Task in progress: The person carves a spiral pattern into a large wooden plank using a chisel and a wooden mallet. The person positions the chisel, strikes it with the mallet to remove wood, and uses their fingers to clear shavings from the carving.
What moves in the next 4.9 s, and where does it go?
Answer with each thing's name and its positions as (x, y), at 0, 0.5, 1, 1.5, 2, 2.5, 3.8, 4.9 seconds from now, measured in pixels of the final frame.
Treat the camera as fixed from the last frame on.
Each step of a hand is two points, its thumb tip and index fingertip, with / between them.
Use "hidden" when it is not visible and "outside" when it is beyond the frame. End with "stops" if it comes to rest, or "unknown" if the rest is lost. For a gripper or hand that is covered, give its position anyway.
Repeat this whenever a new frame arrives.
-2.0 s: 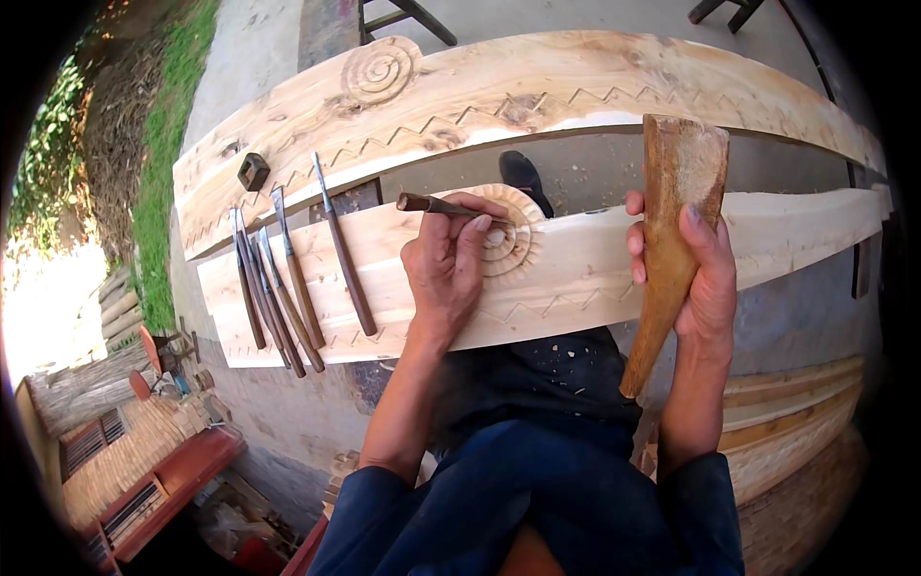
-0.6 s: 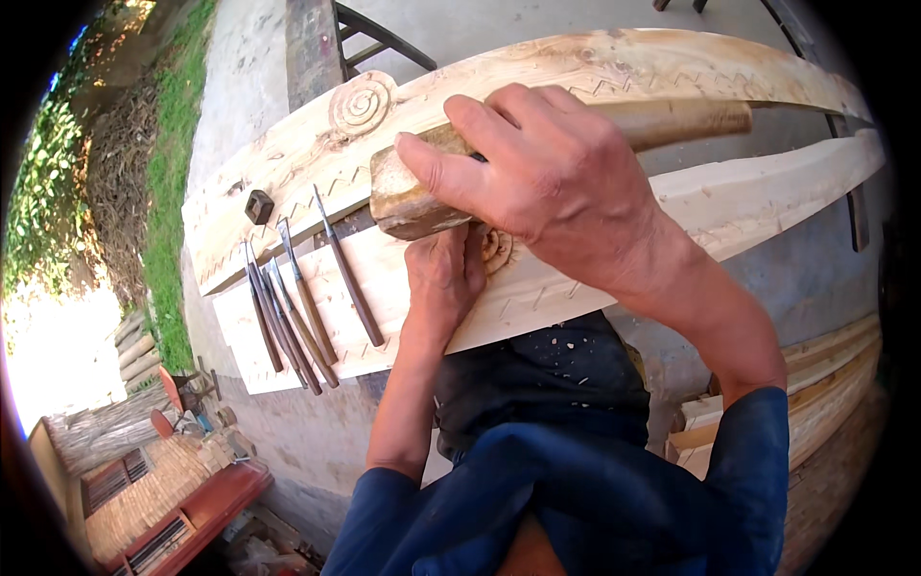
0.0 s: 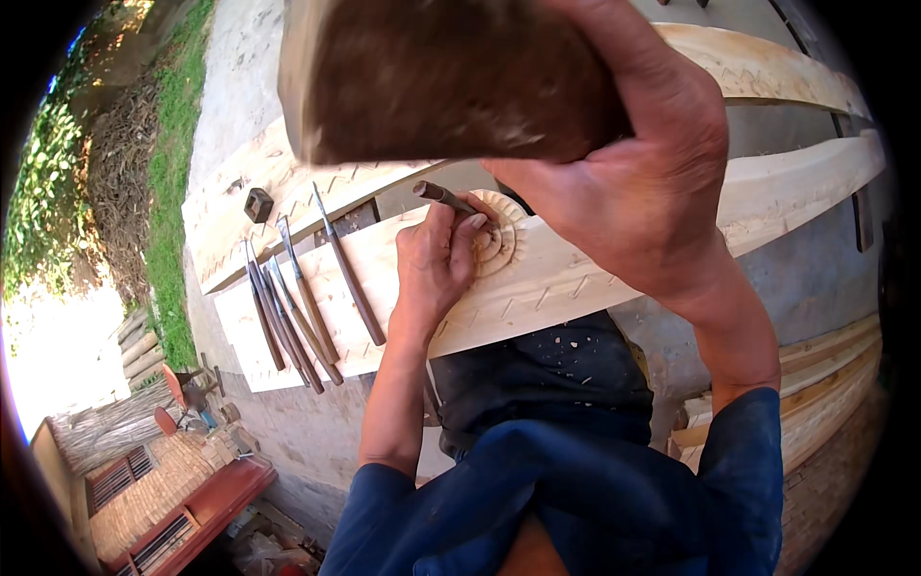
wooden mallet: (460, 79) (464, 163) (480, 98) (486, 131) (515, 137) (717, 162) (665, 123) (665, 123)
small short-handled chisel: (452, 200) (459, 198) (466, 197) (477, 207) (431, 176) (322, 276) (342, 319) (342, 319)
long-handled narrow chisel: (347, 268) (347, 268) (347, 268) (347, 268) (347, 268) (347, 268) (660, 196) (650, 172)
left hand: (475, 218)/(477, 214) (475, 211)/(476, 210) (474, 211)/(476, 208) (488, 216)/(487, 211) (474, 211)/(479, 211) (344, 286)/(350, 286) (638, 258)/(634, 196) (649, 188)/(623, 181)
right hand: (479, 140)/(441, 33) (515, 144)/(441, 78) (496, 126)/outside (508, 127)/(436, 57) (563, 132)/(501, 78) (713, 170)/(721, 113) (743, 151)/(692, 154) (727, 81)/(715, 143)

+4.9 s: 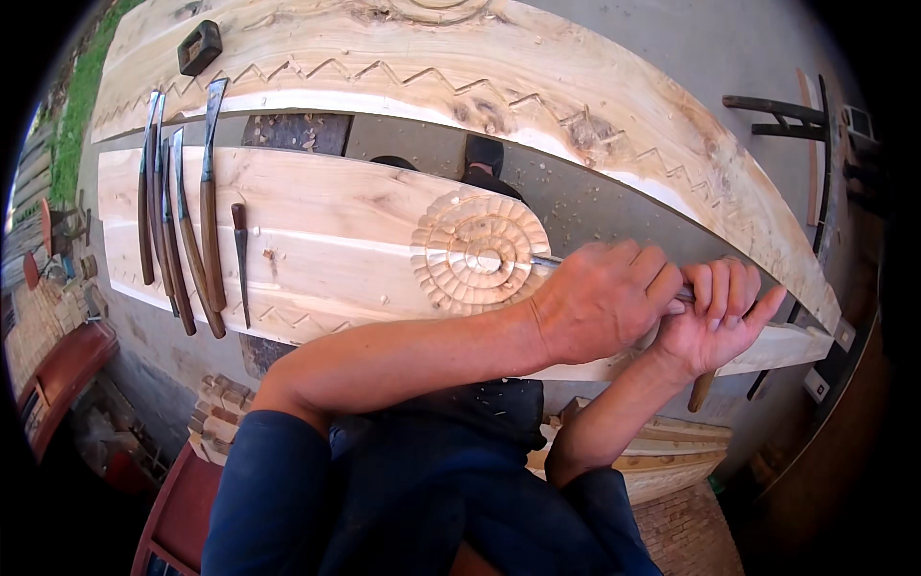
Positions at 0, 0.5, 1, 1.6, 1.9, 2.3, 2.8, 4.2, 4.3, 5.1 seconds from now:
long-handled narrow chisel: (676, 291) (665, 286) (679, 296) (682, 307) (678, 302) (672, 319) (648, 383) (635, 354) stops
left hand: (671, 309)/(656, 288) (664, 304)/(651, 285) (671, 315)/(657, 297) (667, 324)/(657, 304) (665, 317)/(654, 300) (648, 318)/(658, 294) (638, 395)/(626, 365) (637, 366)/(609, 336) (638, 369)/(610, 340) (637, 383)/(634, 343)
right hand: (785, 285)/(742, 318) (775, 275)/(736, 311) (785, 297)/(743, 330) (789, 310)/(745, 341) (787, 303)/(743, 336) (784, 319)/(734, 347) (722, 432)/(682, 390) (701, 395)/(684, 358) (737, 403)/(699, 350) (740, 429)/(709, 377)

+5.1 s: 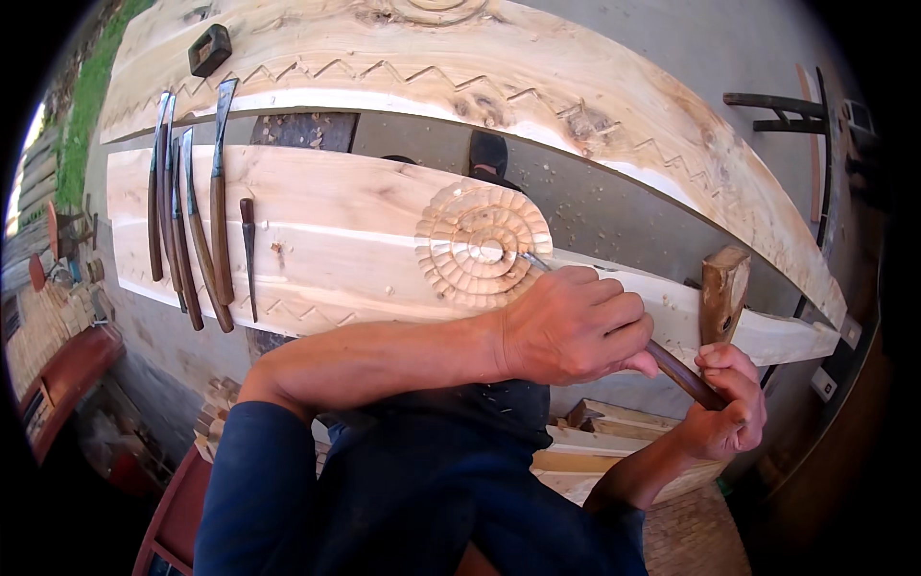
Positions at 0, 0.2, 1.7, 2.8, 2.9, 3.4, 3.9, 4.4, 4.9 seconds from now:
wooden mallet: (722, 302) (722, 302) (738, 317) (759, 322) (744, 323) (723, 297) (691, 282) (684, 283) (678, 288)
small short-handled chisel: (250, 256) (250, 256) (250, 256) (250, 256) (250, 256) (250, 256) (250, 256) (251, 236) (260, 226)
long-handled narrow chisel: (643, 343) (645, 343) (657, 262) (667, 327) (667, 333) (654, 394) (459, 202) (279, 228) (279, 228)
left hand: (642, 372)/(637, 331) (644, 368)/(642, 328) (669, 274)/(654, 260) (670, 332)/(660, 295) (662, 346)/(656, 307) (653, 410)/(672, 392) (433, 251)/(414, 216) (251, 244)/(242, 238) (251, 235)/(246, 236)
right hand: (747, 416)/(715, 366) (761, 447)/(722, 373) (747, 296)/(762, 278) (745, 310)/(769, 299) (730, 311)/(755, 297) (704, 293)/(727, 277) (676, 280)/(723, 263) (676, 280)/(722, 264) (663, 281)/(719, 266)

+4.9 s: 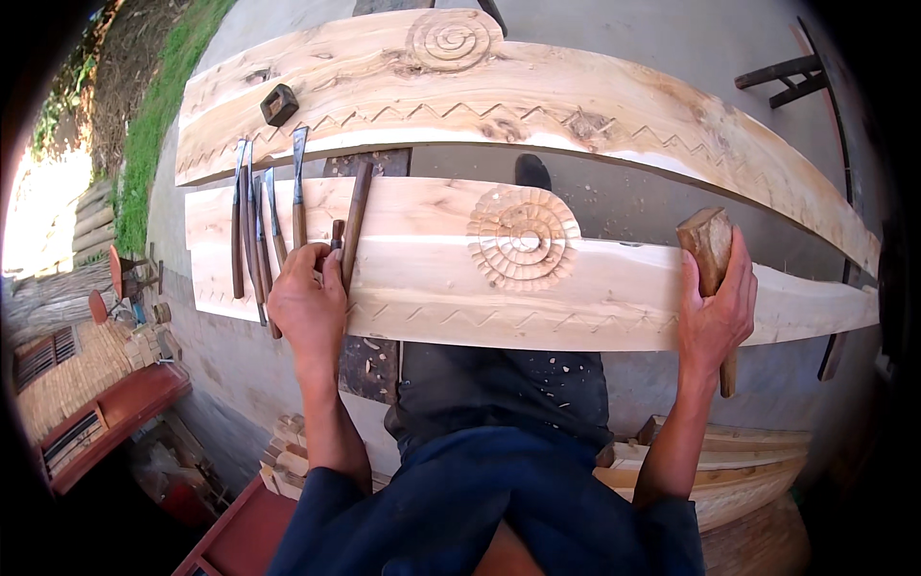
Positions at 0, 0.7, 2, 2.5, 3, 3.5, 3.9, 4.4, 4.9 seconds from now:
wooden mallet: (709, 262) (707, 259) (604, 180) (629, 176) (666, 151) (709, 146) (694, 191) (684, 238) (671, 243)
small short-handled chisel: (335, 245) (484, 214) (511, 227) (533, 207) (534, 190) (531, 187) (497, 178) (499, 183) (507, 192)
left hand: (329, 252)/(324, 254) (509, 215)/(499, 181) (533, 218)/(532, 207) (540, 224)/(537, 215) (542, 217)/(536, 208) (542, 217)/(538, 206) (529, 203)/(524, 195) (532, 206)/(524, 197) (535, 217)/(526, 206)
right hand: (691, 255)/(736, 227) (689, 269)/(736, 233) (619, 215)/(637, 105) (653, 183)/(668, 89) (670, 188)/(686, 113) (649, 194)/(695, 102) (702, 199)/(709, 130) (686, 249)/(706, 191) (674, 261)/(691, 202)

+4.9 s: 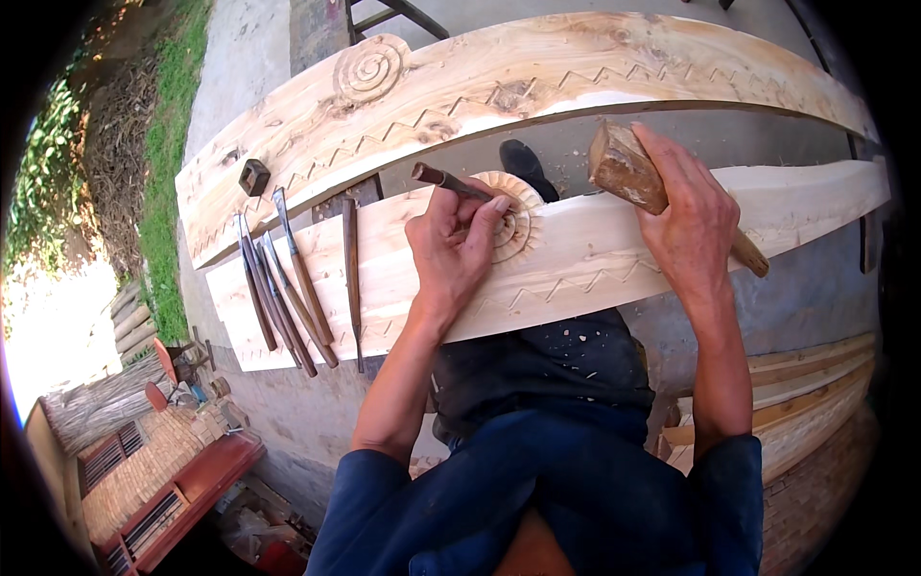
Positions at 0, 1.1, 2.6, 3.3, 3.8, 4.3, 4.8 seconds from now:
wooden mallet: (640, 176) (734, 229) (763, 257) (741, 206) (755, 205) stops
small short-handled chisel: (458, 186) (375, 256) (391, 307) (351, 303) (327, 290) stops
long-handled narrow chisel: (353, 281) (353, 281) (353, 281) (353, 281) (353, 281) (366, 279) (233, 256)
left hand: (494, 199)/(483, 191) (398, 255)/(395, 253) (419, 314)/(410, 295) (368, 311)/(360, 288) (335, 307)/(331, 285) (358, 317)/(344, 309) (273, 275)/(274, 273)
right hand: (654, 193)/(641, 125) (693, 211)/(733, 170) (721, 242)/(755, 194) (715, 219)/(735, 168) (642, 209)/(637, 170) (368, 303)/(371, 289) (458, 220)/(438, 197)

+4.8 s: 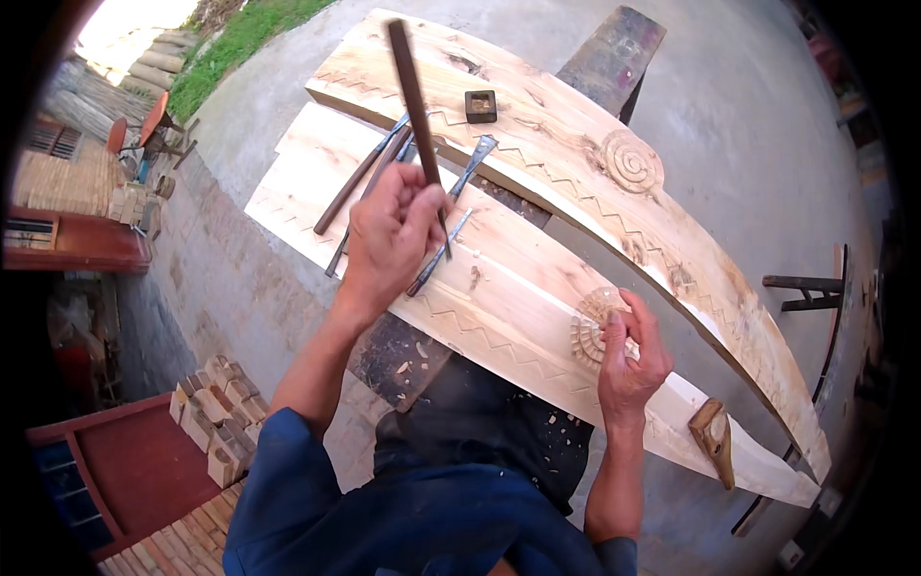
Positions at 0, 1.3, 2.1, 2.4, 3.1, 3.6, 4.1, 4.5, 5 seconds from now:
long-handled narrow chisel: (420, 137) (668, 237) (646, 241) (645, 243) (654, 242) (644, 244) (654, 243) (648, 242) (671, 253)
left hand: (440, 196)/(434, 193) (648, 263)/(650, 244) (635, 267)/(632, 255) (638, 267)/(631, 257) (637, 268)/(634, 257) (639, 261)/(636, 254) (637, 266)/(638, 255) (631, 226)/(631, 222) (630, 233)/(623, 232)
right hand: (605, 316)/(615, 294) (703, 171)/(680, 171) (681, 159)/(661, 171) (680, 163)/(662, 177) (695, 164)/(673, 181) (674, 164)/(658, 179) (695, 164)/(671, 181) (676, 159)/(656, 181) (700, 170)/(683, 187)

